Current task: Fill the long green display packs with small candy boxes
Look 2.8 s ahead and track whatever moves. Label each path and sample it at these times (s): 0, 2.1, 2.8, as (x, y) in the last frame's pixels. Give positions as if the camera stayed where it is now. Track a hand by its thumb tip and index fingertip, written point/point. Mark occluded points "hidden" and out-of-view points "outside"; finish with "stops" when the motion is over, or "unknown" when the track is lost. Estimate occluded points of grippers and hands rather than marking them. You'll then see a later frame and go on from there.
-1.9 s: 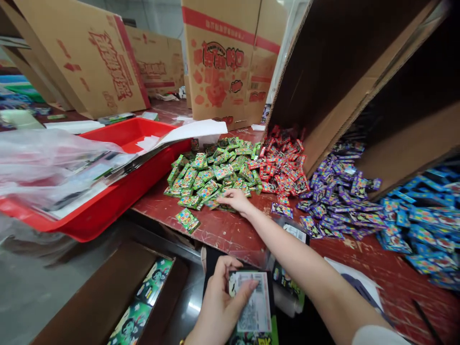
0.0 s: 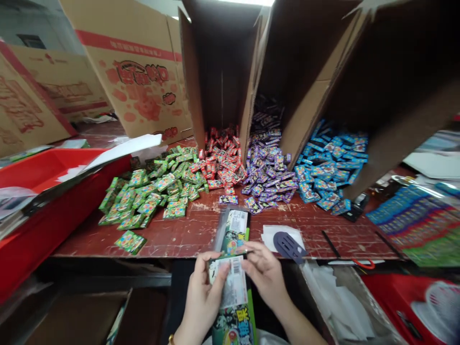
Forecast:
long green display pack: (234, 306) hidden (214, 227)
purple slotted plastic scraper: (289, 246) (284, 243) (304, 229)
white paper sheet: (279, 239) (279, 239) (277, 221)
right hand: (244, 259)/(242, 241) (288, 247)/(290, 233) (309, 226)/(310, 220)

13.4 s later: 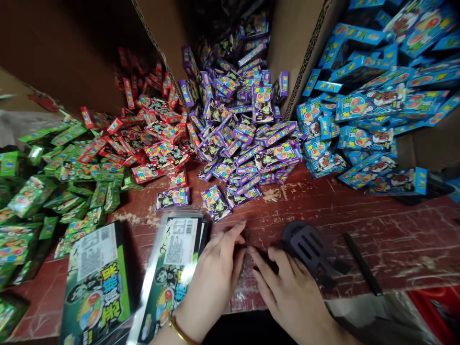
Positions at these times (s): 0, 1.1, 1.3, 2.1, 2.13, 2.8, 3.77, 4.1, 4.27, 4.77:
long green display pack: (96, 287) (96, 287) (96, 287) (100, 293) (92, 299) outside outside outside outside outside
left hand: (240, 251)/(245, 223) outside outside outside outside unknown
right hand: (261, 273)/(252, 250) (274, 283)/(256, 309) outside outside/(104, 259) outside/(100, 255) unknown

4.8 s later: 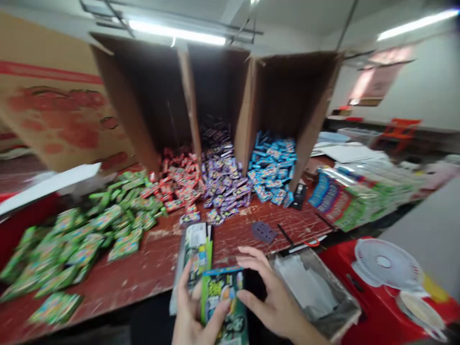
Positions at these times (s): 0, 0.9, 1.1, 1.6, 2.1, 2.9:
long green display pack: (225, 310) (223, 328) (223, 331) (224, 333) (227, 334) (223, 332)
left hand: (220, 298)/(188, 265) (203, 286)/(185, 264) (208, 281)/(177, 257) (211, 274)/(188, 247) (218, 279)/(199, 251) (214, 276)/(197, 253)
right hand: (242, 295)/(239, 267) (228, 275)/(234, 249) (225, 277)/(229, 276) (224, 274)/(221, 276) (232, 274)/(229, 278) (209, 247)/(211, 248)

